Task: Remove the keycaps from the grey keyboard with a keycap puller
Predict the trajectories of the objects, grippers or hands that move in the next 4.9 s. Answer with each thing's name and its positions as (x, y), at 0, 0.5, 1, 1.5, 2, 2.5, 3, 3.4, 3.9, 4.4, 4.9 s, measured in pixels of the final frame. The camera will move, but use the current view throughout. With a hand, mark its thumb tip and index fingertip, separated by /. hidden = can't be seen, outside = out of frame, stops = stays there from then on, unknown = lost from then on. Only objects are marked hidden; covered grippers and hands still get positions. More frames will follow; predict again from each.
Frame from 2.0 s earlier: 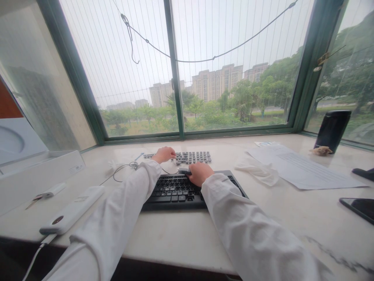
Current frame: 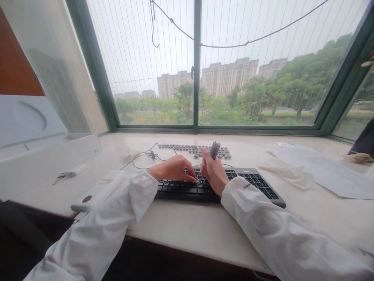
dark grey keycap puller: (213, 155) (213, 155) (213, 155) (211, 153) (206, 154) (209, 153) (206, 153) (208, 153) (204, 160) (209, 154) (209, 153)
right hand: (202, 149)/(209, 163) (202, 149)/(209, 165) (201, 148)/(207, 165) (199, 149)/(207, 163) (194, 151)/(200, 165) (197, 150)/(205, 162) (194, 151)/(200, 163) (197, 150)/(202, 163) (192, 157)/(197, 170) (197, 150)/(203, 164) (198, 150)/(203, 164)

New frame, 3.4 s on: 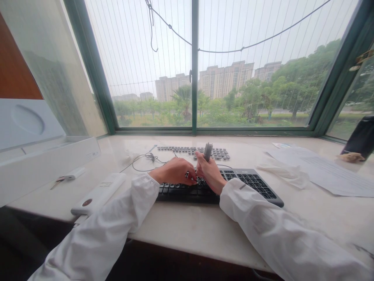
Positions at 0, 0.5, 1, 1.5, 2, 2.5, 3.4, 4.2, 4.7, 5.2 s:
dark grey keycap puller: (207, 155) (204, 161) (209, 155) (208, 155) (210, 155) (209, 155) (206, 158) (210, 155) (210, 155) (205, 157)
right hand: (196, 152)/(202, 165) (192, 159)/(197, 171) (197, 152)/(203, 165) (197, 152)/(203, 165) (198, 151)/(203, 164) (197, 152)/(204, 163) (195, 156)/(199, 169) (200, 151)/(204, 164) (199, 152)/(205, 164) unknown

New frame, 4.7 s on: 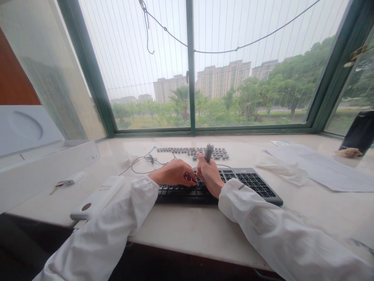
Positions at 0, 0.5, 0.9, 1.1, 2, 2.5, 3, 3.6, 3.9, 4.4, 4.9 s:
dark grey keycap puller: (208, 155) (203, 157) (199, 158) (192, 159) (200, 160) (203, 163) (196, 166) (197, 163) (196, 163) (195, 164) (199, 158)

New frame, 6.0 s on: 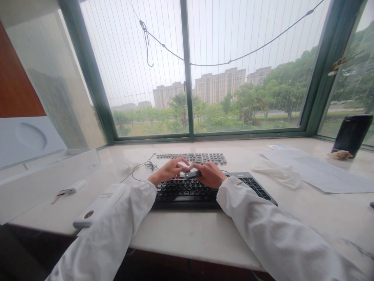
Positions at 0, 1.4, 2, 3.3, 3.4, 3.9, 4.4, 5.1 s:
dark grey keycap puller: (194, 174) (201, 166) (202, 166) (207, 156) (203, 159) (200, 162) stops
small dark keycap: (189, 167) (180, 160) (184, 159) hidden hidden hidden hidden hidden
left hand: (189, 168)/(189, 167) (182, 162)/(179, 161) (185, 159)/(183, 158) (190, 192)/(189, 188) (188, 191)/(189, 188) stops
right hand: (198, 176)/(190, 169) (208, 171)/(208, 170) (208, 172)/(208, 170) (195, 155)/(203, 166) (191, 157)/(201, 168) (188, 160)/(197, 172) stops

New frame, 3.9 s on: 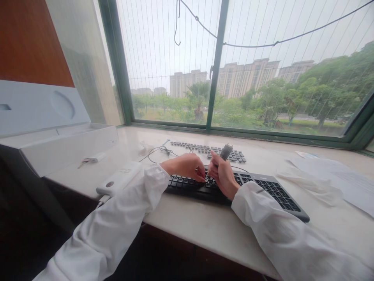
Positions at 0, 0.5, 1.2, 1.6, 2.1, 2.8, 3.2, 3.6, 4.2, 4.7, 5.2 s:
dark grey keycap puller: (224, 155) (226, 155) (224, 154) (222, 154) (219, 154) (221, 153) (220, 154) (219, 154) (220, 155) (219, 155) (210, 159)

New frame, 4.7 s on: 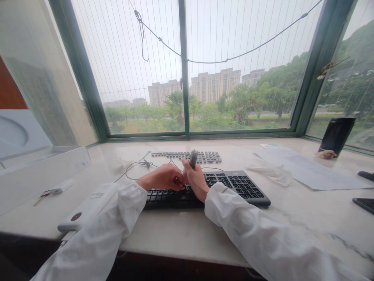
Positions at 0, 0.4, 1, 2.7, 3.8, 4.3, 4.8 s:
dark grey keycap puller: (193, 161) (185, 166) (195, 157) (191, 157) (189, 158) (188, 159) (179, 167)
right hand: (184, 159)/(189, 170) (175, 166)/(179, 177) (185, 158)/(191, 166) (183, 159)/(185, 169) (180, 160)/(184, 168) (178, 161)/(184, 171) (170, 174)/(178, 180)

